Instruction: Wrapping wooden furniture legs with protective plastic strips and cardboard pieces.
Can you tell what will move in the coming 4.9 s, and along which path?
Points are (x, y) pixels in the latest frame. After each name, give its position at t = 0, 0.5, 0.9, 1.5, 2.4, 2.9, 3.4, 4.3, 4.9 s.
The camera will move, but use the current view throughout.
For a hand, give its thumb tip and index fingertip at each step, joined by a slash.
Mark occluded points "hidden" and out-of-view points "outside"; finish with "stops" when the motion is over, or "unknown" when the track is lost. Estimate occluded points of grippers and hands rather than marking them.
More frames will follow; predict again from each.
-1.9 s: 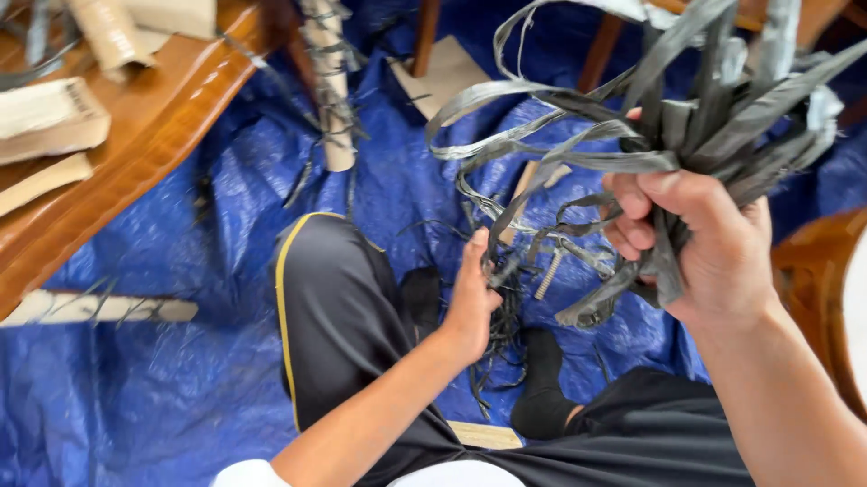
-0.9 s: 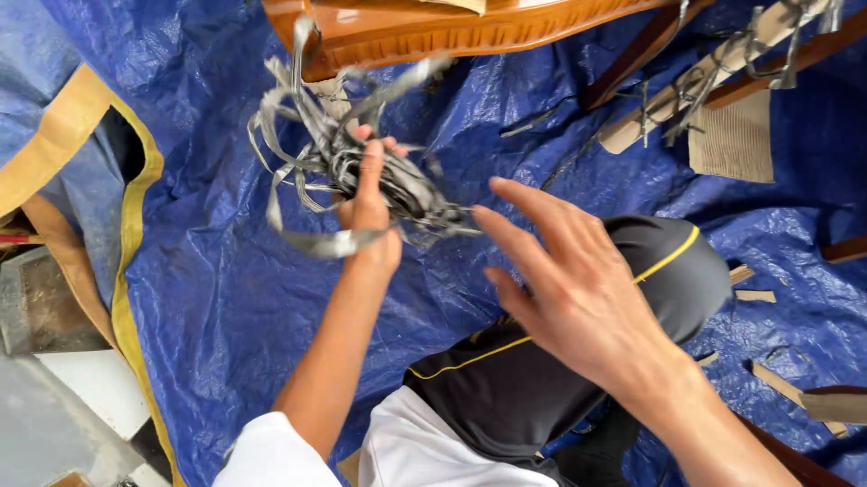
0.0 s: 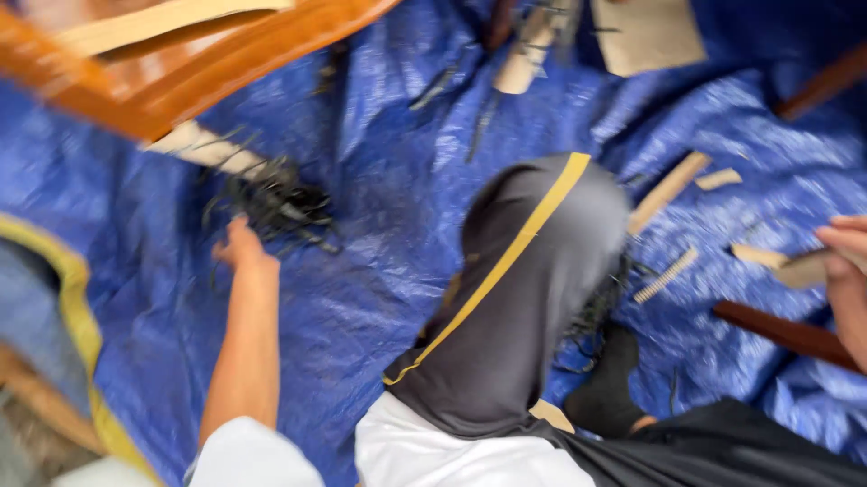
tangled bundle of long dark plastic strips: (278, 200) (426, 211) (426, 211) (426, 211) (426, 211) hidden hidden hidden hidden
short dark plastic strip: hidden hidden (595, 253) (737, 165) outside outside outside outside outside
left hand: (248, 210)/(219, 226) (478, 142)/(453, 108) (704, 183)/(684, 137) (769, 219)/(805, 176) outside outside outside outside outside
right hand: (841, 264)/(835, 247) (659, 256)/(655, 254) (595, 248)/(597, 259) (751, 157)/(731, 174) outside outside outside outside outside

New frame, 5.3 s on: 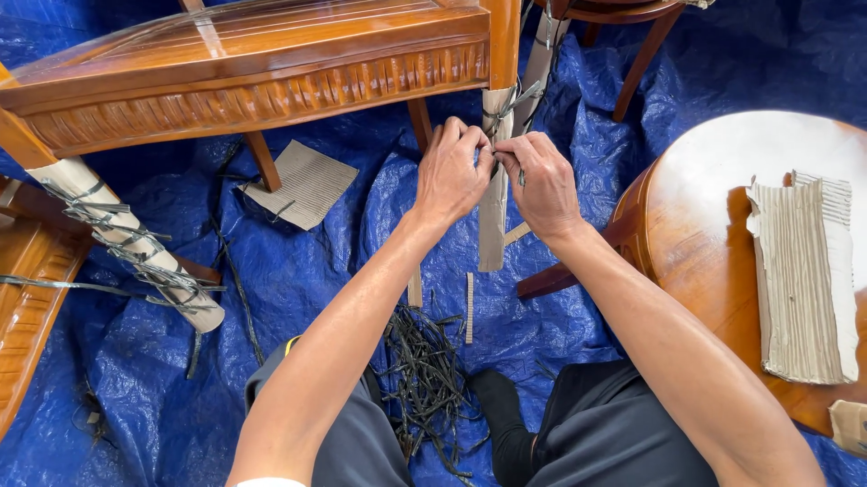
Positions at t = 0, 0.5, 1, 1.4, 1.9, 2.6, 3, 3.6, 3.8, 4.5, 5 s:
short dark plastic strip: (496, 152) (503, 149) (497, 141) (499, 140) (499, 140) (512, 133) (505, 135) (508, 136) (507, 136) stops
left hand: (490, 150)/(483, 152) (500, 142)/(504, 160) (455, 131)/(462, 133) (453, 125)/(459, 130) (453, 130)/(459, 137) (518, 131)/(511, 126) (489, 141)/(490, 135) (504, 140)/(498, 136) (502, 136)/(496, 135) (486, 142)/(476, 143) (503, 146)/(496, 148)
right hand: (499, 157)/(498, 148) (500, 159)/(509, 157) (530, 141)/(541, 153) (533, 141)/(538, 150) (523, 137)/(519, 138) (508, 138)/(509, 133) (508, 130)/(508, 132) (510, 129)/(516, 130) (510, 131)/(514, 132) (510, 141)/(506, 142) (508, 143)/(507, 141)

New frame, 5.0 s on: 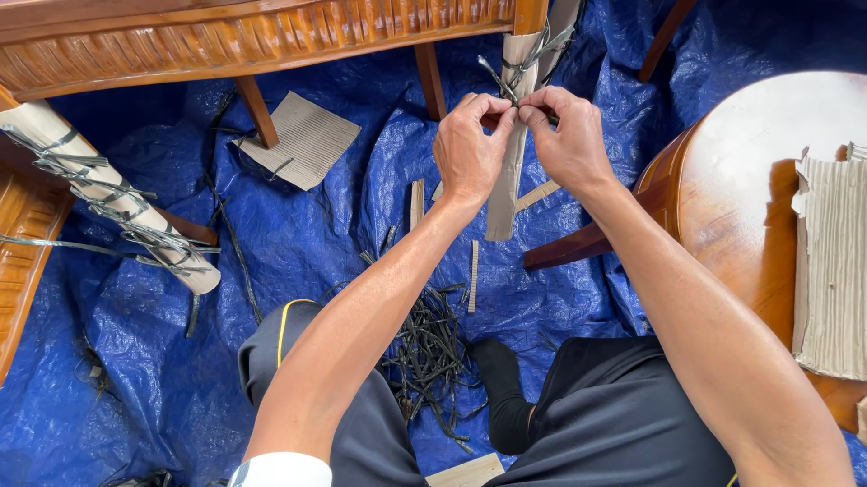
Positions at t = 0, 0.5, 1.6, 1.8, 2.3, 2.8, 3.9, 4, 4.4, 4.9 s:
short dark plastic strip: hidden hidden hidden hidden (396, 281) (438, 236) (625, 102) (588, 123) (539, 129) (500, 130)
left hand: (517, 111)/(509, 113) (518, 116)/(510, 116) (449, 180)/(449, 174) (422, 236)/(420, 235) (410, 292)/(406, 290) (443, 240)/(443, 237) (481, 112)/(487, 114) (475, 115)/(481, 115) (494, 142)/(509, 96) (490, 130)/(487, 133)
right hand: (522, 108)/(521, 105) (532, 96)/(538, 101) (524, 139)/(540, 125) (518, 144)/(533, 129) (514, 146)/(529, 128) (502, 203)/(519, 209) (604, 99)/(588, 103) (584, 122)/(571, 125) (546, 133)/(531, 125) (545, 131)/(540, 130)

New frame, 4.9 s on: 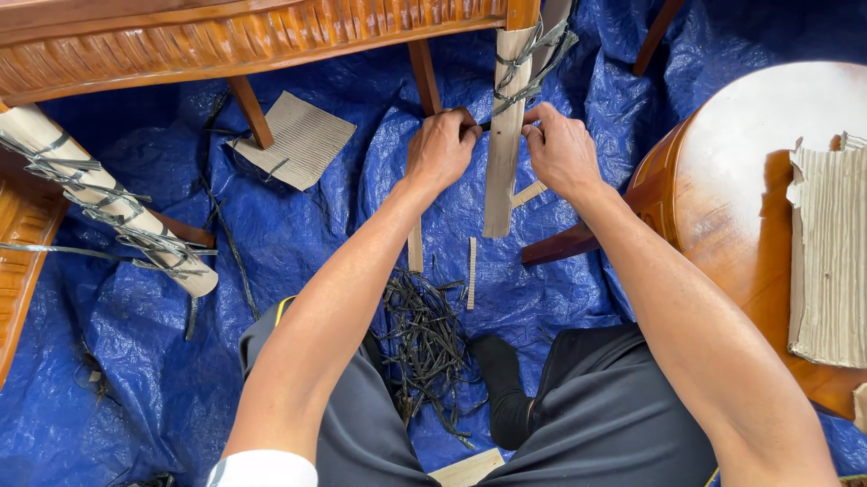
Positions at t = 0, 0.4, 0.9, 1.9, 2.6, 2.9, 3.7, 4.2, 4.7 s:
short dark plastic strip: (488, 127) (519, 144) (508, 145) (491, 158) (500, 154) (500, 143) (499, 127) (504, 127) (508, 120)
left hand: (478, 127)/(475, 130) (473, 130)/(464, 142) (480, 154)/(470, 158) (507, 156)/(495, 159) (494, 149)/(494, 138) (493, 119)/(489, 148) (468, 125)/(480, 137) (448, 102)/(466, 113) (448, 105)/(467, 116)
right hand: (532, 126)/(528, 126) (540, 144)/(518, 141) (515, 140)/(512, 136) (498, 157)/(495, 154) (510, 145)/(498, 137) (510, 142)/(509, 132) (537, 116)/(550, 131) (552, 115)/(559, 132) (529, 121)/(526, 122)

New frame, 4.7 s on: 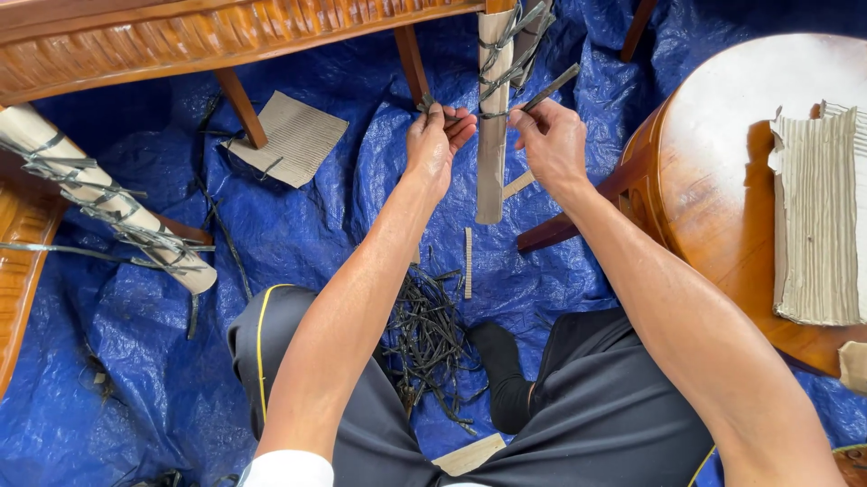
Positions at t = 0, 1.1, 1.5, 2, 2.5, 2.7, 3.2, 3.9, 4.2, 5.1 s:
short dark plastic strip: (493, 115) (497, 120) (492, 128) (487, 130) (497, 134) (497, 131) (497, 132) (491, 133) (487, 130) (502, 120)
left hand: (434, 103)/(453, 113) (500, 125)/(495, 105) (486, 137)/(482, 133) (484, 139)/(489, 122) (495, 128)/(487, 130) (494, 117)/(491, 133) (495, 120)/(497, 128) (473, 123)/(479, 136) (439, 136)/(443, 139) (403, 265)/(381, 258)
right hand: (512, 114)/(511, 115) (494, 127)/(488, 120) (499, 118)/(493, 118) (492, 123)/(488, 123) (501, 126)/(508, 118) (507, 126)/(508, 120) (508, 130)/(506, 122) (516, 125)/(522, 133) (512, 166)/(533, 158) (505, 202)/(528, 204)

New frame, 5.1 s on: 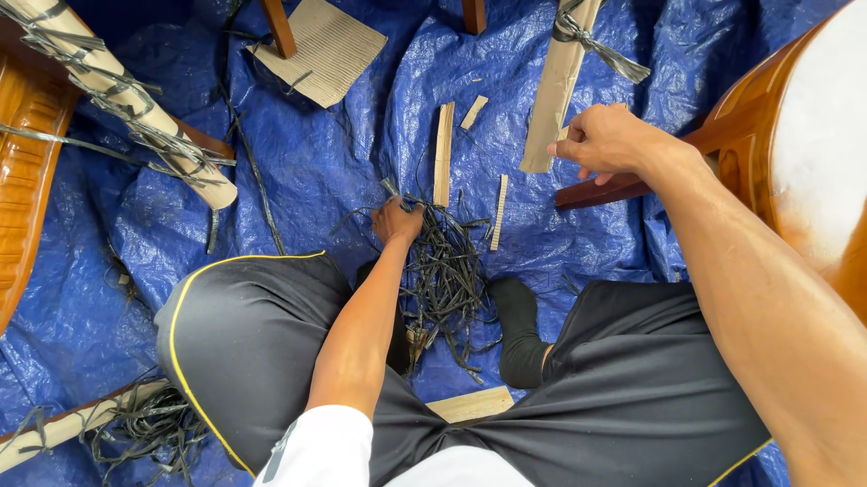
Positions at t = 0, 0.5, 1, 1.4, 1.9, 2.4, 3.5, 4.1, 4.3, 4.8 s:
short dark plastic strip: (393, 193) (398, 197) (488, 116) (585, 102) (566, 75) (551, 75) (550, 104) (539, 106) (545, 114) (536, 113)
left hand: (423, 208)/(401, 198) (432, 210)/(405, 200) (489, 129)/(498, 119) (519, 60)/(531, 62) (500, 79)/(526, 45) (497, 68)/(510, 72) (513, 113)/(511, 116) (536, 143)/(522, 148) (554, 140)/(544, 147) (521, 63)/(520, 79)
right hand: (551, 149)/(575, 154) (555, 161)/(576, 168) (545, 150)/(540, 137) (587, 73)/(574, 115) (584, 87)/(575, 92) (574, 81)/(573, 109) (579, 104)/(556, 98) (555, 97)/(549, 92) (546, 108)/(538, 97) (547, 111)/(532, 108)

